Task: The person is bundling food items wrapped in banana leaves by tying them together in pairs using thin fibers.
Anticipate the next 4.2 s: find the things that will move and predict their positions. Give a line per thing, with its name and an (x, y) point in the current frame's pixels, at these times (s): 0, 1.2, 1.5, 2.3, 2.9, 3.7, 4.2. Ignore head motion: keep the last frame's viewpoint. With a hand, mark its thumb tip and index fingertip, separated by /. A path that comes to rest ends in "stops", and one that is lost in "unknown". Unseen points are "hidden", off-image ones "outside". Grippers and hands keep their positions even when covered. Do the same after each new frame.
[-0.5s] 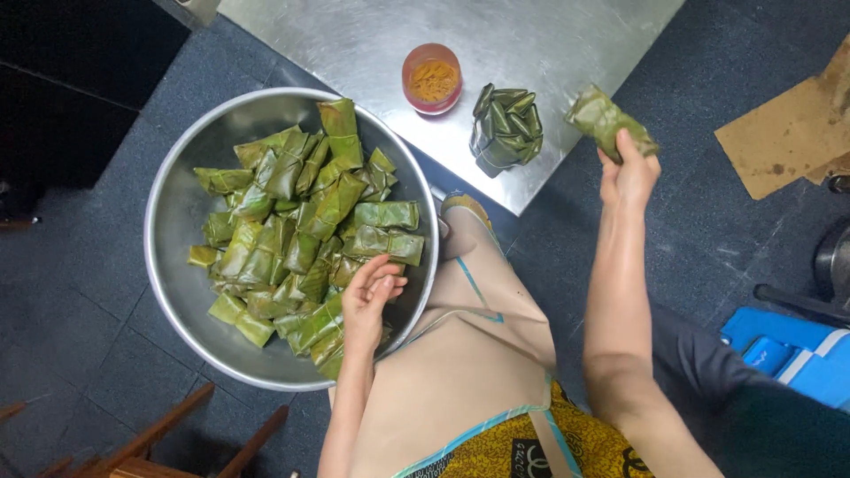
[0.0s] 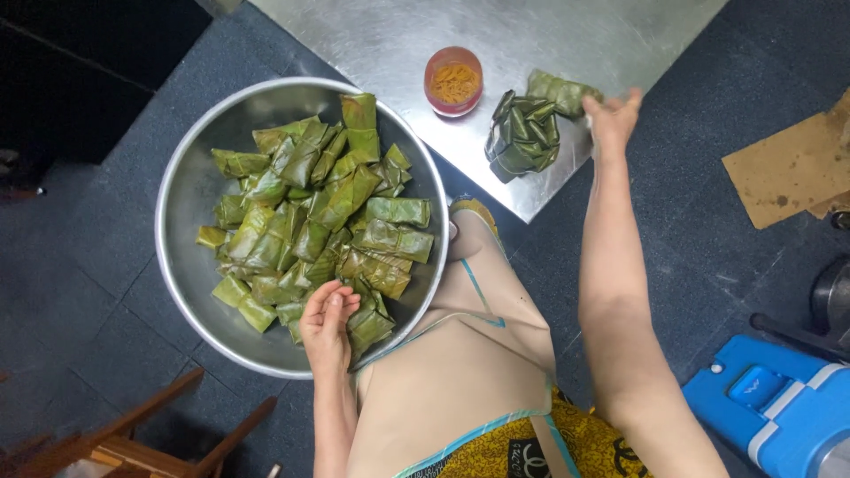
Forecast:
banana leaf packet, mottled green: (562, 93) (502, 123) (502, 123) hidden hidden hidden hidden
banana leaf packet, green: hidden (334, 296) (337, 288) (359, 295) (344, 331) (315, 350) (320, 355)
left hand: (338, 296)/(336, 281) (368, 275)/(357, 255) (350, 275)/(342, 263) (363, 325)/(354, 333) (345, 338)/(345, 340) (346, 344)/(346, 349) (338, 345)/(332, 348)
right hand: (584, 93)/(639, 84) (385, 281)/(368, 259) (391, 277)/(382, 255) (410, 270)/(401, 251) (393, 296)/(382, 278) (368, 329)/(360, 315) (396, 271)/(396, 255)

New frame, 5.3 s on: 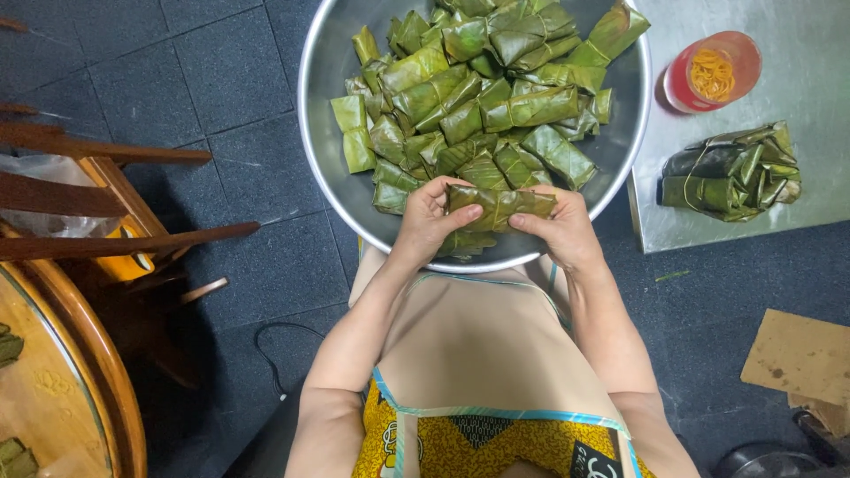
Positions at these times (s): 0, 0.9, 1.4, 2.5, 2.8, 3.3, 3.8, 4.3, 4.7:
banana leaf packet, olive brown: (499, 207) (487, 211) (536, 177) (471, 214) (477, 216) (532, 204) (509, 202) (511, 193) (522, 197)
left hand: (483, 208)/(473, 185) (463, 196)/(466, 192) (441, 187)/(438, 186) (457, 225)/(461, 218) (454, 225)/(456, 219) (447, 205)/(446, 190) (488, 213)/(478, 175) (476, 203)/(465, 171) (466, 215)/(457, 219)
right hand: (501, 220)/(510, 196) (513, 181)/(513, 194) (563, 172)/(561, 177) (498, 208)/(500, 218) (507, 209)/(510, 212) (559, 217)/(557, 201) (557, 212)/(552, 168) (535, 200)/(539, 177) (546, 193)/(556, 159)

